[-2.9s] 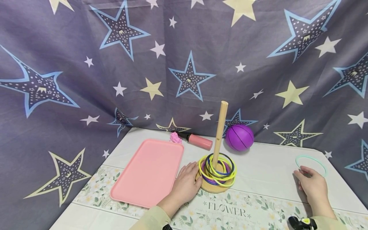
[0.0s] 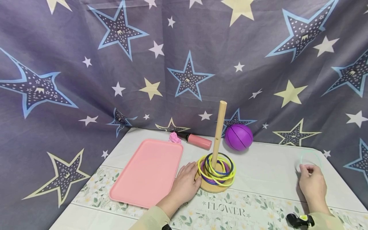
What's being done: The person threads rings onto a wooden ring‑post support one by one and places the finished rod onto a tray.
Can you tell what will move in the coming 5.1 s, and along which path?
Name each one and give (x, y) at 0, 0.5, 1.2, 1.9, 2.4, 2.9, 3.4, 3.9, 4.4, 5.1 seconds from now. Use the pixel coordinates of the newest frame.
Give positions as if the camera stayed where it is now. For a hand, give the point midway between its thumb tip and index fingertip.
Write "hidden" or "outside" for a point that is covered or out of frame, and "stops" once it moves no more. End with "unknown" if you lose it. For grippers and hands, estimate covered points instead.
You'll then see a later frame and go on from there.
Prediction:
mint green plastic ring: (311, 158) (303, 160) (287, 156) (274, 140) (270, 128) (259, 120) (242, 113) (229, 113) (225, 120) (222, 133)
right hand: (300, 166) (306, 162) (299, 152) (285, 138) (281, 126) (271, 116) (254, 110) (240, 109) (235, 115) (230, 129)

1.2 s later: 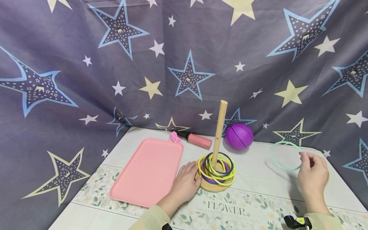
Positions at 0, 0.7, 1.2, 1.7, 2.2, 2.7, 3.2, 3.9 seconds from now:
mint green plastic ring: (287, 156) (274, 139) (270, 128) (260, 119) (243, 113) (230, 113) (226, 119) (222, 133)
right hand: (299, 152) (286, 138) (281, 126) (271, 116) (255, 109) (241, 108) (236, 115) (231, 129)

